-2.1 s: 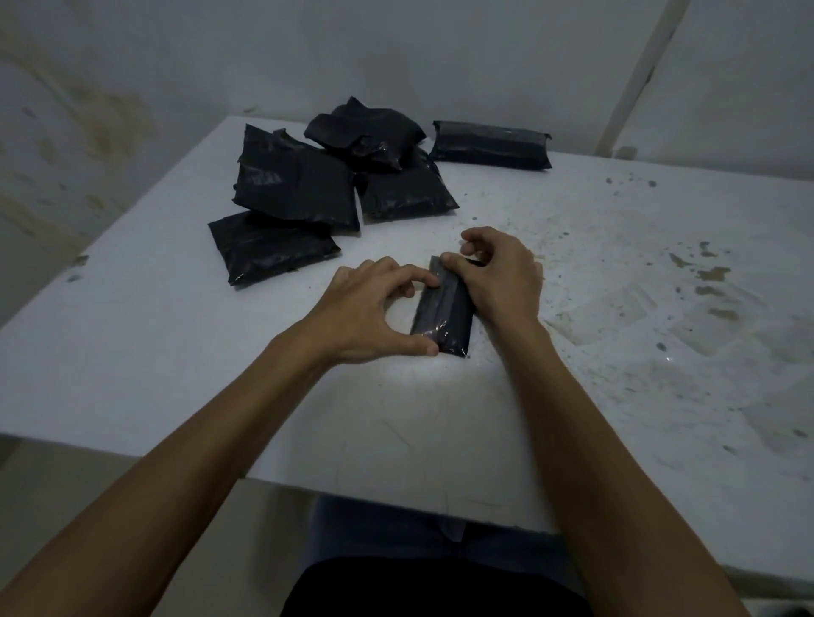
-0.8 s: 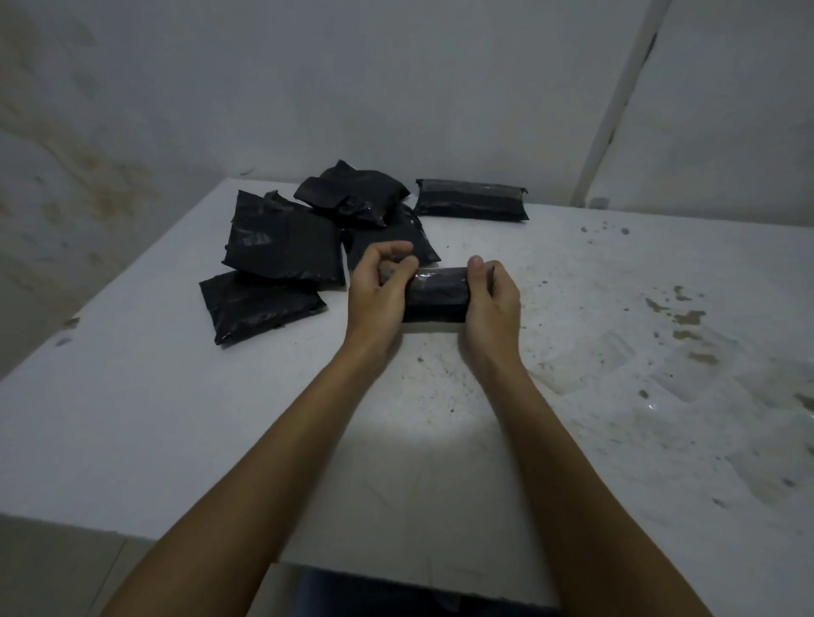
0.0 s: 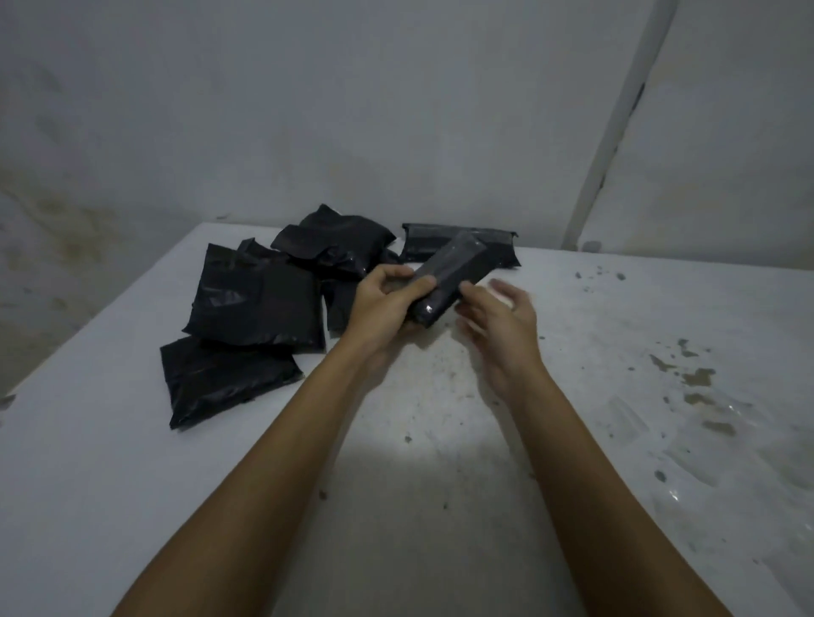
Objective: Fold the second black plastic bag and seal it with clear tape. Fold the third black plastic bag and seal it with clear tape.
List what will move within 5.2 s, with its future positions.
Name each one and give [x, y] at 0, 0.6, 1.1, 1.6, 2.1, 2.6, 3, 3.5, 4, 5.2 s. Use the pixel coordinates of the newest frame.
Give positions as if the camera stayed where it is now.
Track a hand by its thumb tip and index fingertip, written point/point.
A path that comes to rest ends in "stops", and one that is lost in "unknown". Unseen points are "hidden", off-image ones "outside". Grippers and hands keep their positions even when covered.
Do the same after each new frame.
black plastic bag with flap: [346, 303] [346, 303] [346, 303] [391, 305] [379, 335] [382, 353] [384, 356] [387, 348] [383, 334] [390, 338]
left hand: [432, 279]/[420, 276] [416, 272]/[412, 272] [355, 258]/[362, 248] [342, 269]/[348, 260] [351, 309]/[308, 262] [362, 318]/[364, 319] [350, 311]/[357, 308] [323, 301]/[336, 316] [321, 299]/[328, 301] [359, 327]/[355, 315]
right hand: [464, 286]/[482, 281] [463, 248]/[450, 243] [413, 254]/[420, 262] [386, 296]/[405, 285] [398, 354]/[403, 312] [403, 338]/[402, 329] [414, 324]/[409, 319] [438, 315]/[422, 315] [443, 309]/[430, 297] [422, 326]/[424, 321]

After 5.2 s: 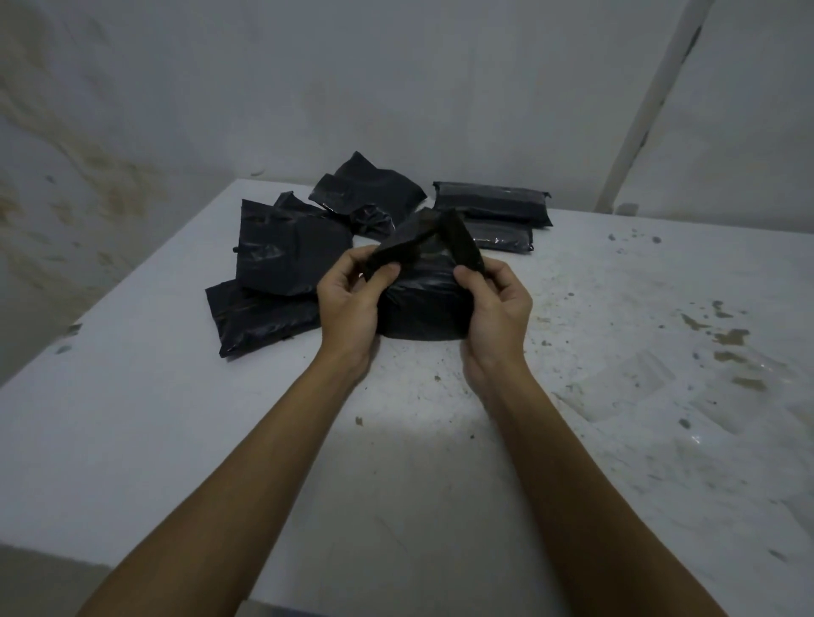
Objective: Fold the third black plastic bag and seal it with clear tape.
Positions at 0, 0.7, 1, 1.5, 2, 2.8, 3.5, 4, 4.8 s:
black plastic bag with flap: [424, 282] [419, 277] [431, 290] [423, 313] [427, 325] [429, 351] [433, 360] [443, 365] [498, 358]
left hand: [394, 271]/[391, 258] [369, 242]/[372, 259] [386, 271]/[389, 263] [368, 278]/[379, 263] [371, 275]/[381, 277] [402, 336]/[417, 304] [432, 368]/[429, 303] [470, 382]/[440, 305] [520, 377]/[487, 300]
right hand: [456, 272]/[458, 267] [476, 255]/[468, 256] [479, 264]/[472, 265] [480, 287]/[474, 270] [486, 294]/[473, 282] [461, 307]/[445, 274] [463, 316]/[454, 309] [458, 336]/[467, 304] [653, 368]/[652, 331]

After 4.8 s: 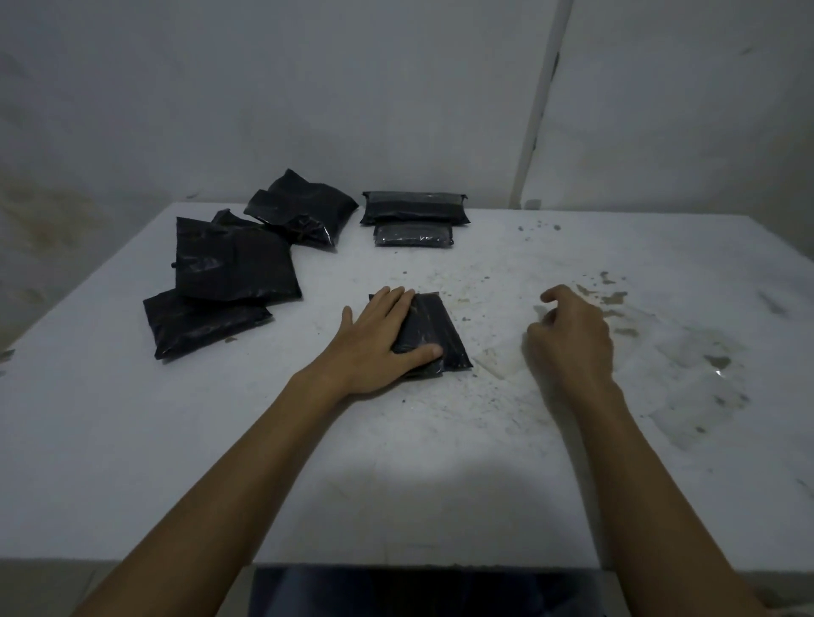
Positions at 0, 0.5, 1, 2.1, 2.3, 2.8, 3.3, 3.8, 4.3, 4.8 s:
strip of clear tape: [524, 349] [514, 318] [460, 293] [432, 324] [431, 323] [432, 321] [433, 324] [433, 313] [431, 313] [431, 320]
left hand: [440, 345]/[411, 287] [438, 352]/[413, 296] [439, 353]/[412, 294] [442, 358]/[403, 281] stops
right hand: [548, 326]/[546, 297] [513, 288]/[500, 281] [461, 253]/[449, 246] [422, 287]/[423, 262] [423, 287]/[426, 264] [423, 291]/[431, 269] [414, 293]/[445, 243] [417, 303]/[456, 265] [423, 328]/[456, 284] [422, 341]/[454, 291]

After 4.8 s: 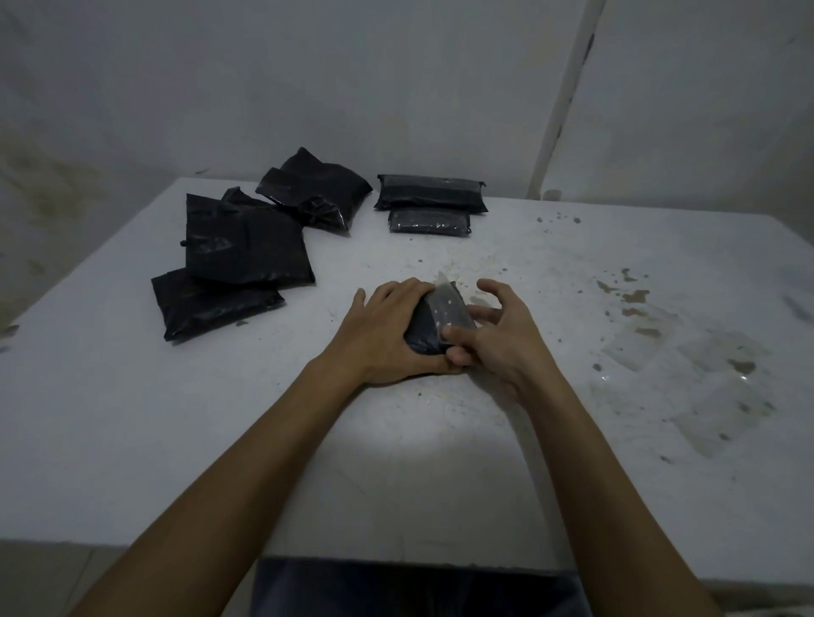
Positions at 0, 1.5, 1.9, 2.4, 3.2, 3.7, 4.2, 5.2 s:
right hand: [440, 333]/[473, 282] [437, 275]/[448, 281] [437, 275]/[449, 288] [445, 282]/[457, 290] [446, 305]/[459, 288] [452, 321]/[465, 305] [486, 344]/[470, 312] [412, 295]/[434, 278]

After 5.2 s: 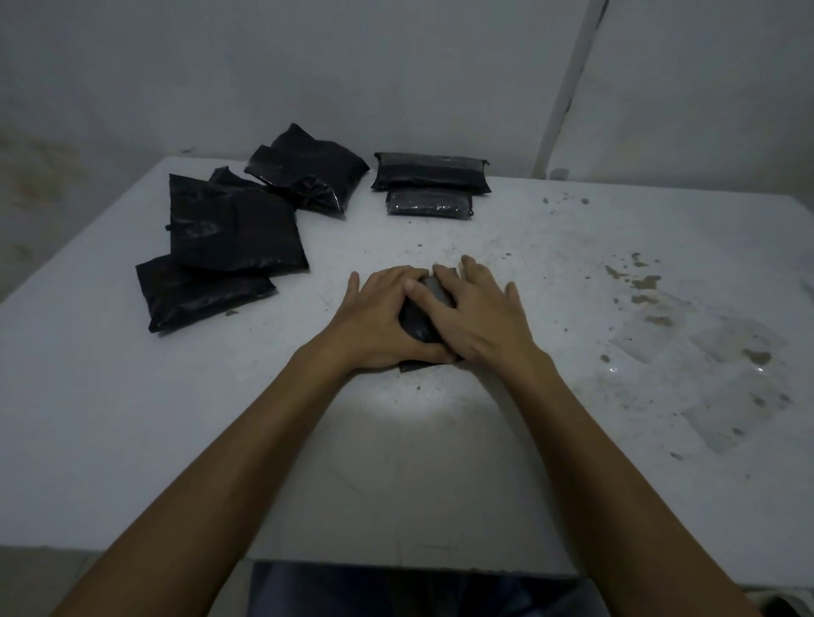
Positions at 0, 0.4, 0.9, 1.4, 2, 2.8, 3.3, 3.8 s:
black plastic bag with flap: [430, 321] [430, 323] [433, 319] [435, 319] [422, 314] [397, 292] stops
strip of clear tape: [440, 299] [442, 297] [443, 295] [446, 307] [434, 316] [399, 299] stops
left hand: [454, 352]/[433, 275] [455, 353]/[432, 276] [451, 355]/[440, 274] [451, 353]/[437, 277] [408, 341]/[437, 281] [388, 328]/[383, 274] [366, 283]/[374, 271] [376, 304]/[381, 283]
right hand: [411, 283]/[435, 263] [423, 281]/[441, 255] [425, 292]/[460, 266] [423, 316]/[459, 271] [458, 349]/[444, 310] [392, 347]/[430, 274] [439, 301]/[450, 273] [421, 303]/[417, 284]

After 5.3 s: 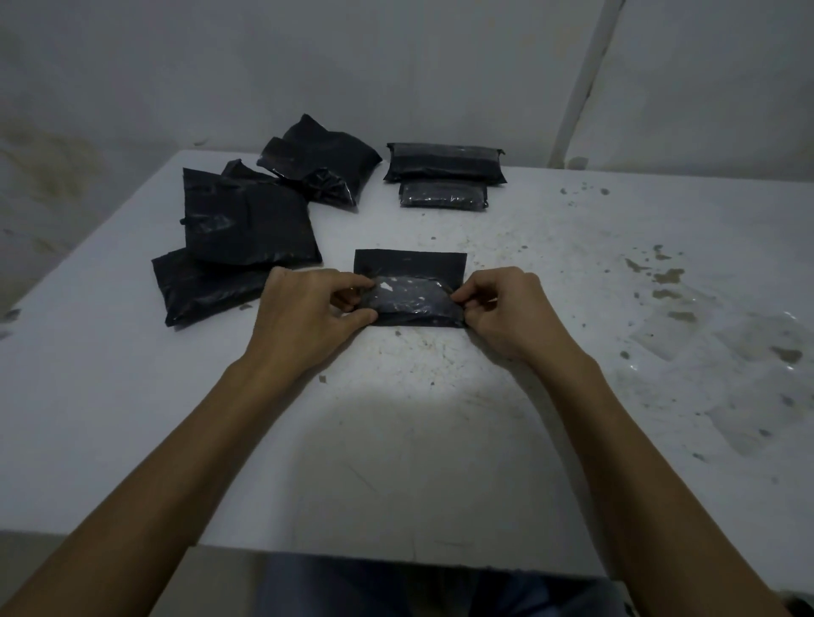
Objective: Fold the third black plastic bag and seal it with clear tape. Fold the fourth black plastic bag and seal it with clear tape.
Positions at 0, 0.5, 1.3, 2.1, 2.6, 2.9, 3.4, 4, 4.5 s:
black plastic bag with flap: [410, 288] [406, 288] [430, 234] [439, 179] [448, 179] stops
large black plastic bag: [249, 221] [249, 221] [249, 221] [249, 221] [249, 221] [259, 223] [309, 188] [411, 224] [409, 234]
strip of clear tape: [412, 298] [403, 294] [429, 242] [435, 171] stops
left hand: [376, 312]/[371, 277] [359, 297]/[369, 282] [407, 228]/[374, 188] [403, 224]/[405, 209] [307, 195]/[311, 188] [233, 212]/[238, 206] [213, 182]/[179, 172] [375, 221]/[374, 215] [353, 202]/[372, 221]
right hand: [474, 307]/[453, 305] [431, 281]/[431, 286] [457, 229]/[495, 201] [459, 158]/[473, 162] [352, 180]/[359, 188] [265, 212]/[300, 195] [332, 195]/[335, 186] [457, 218]/[460, 216] [458, 211]/[448, 233]

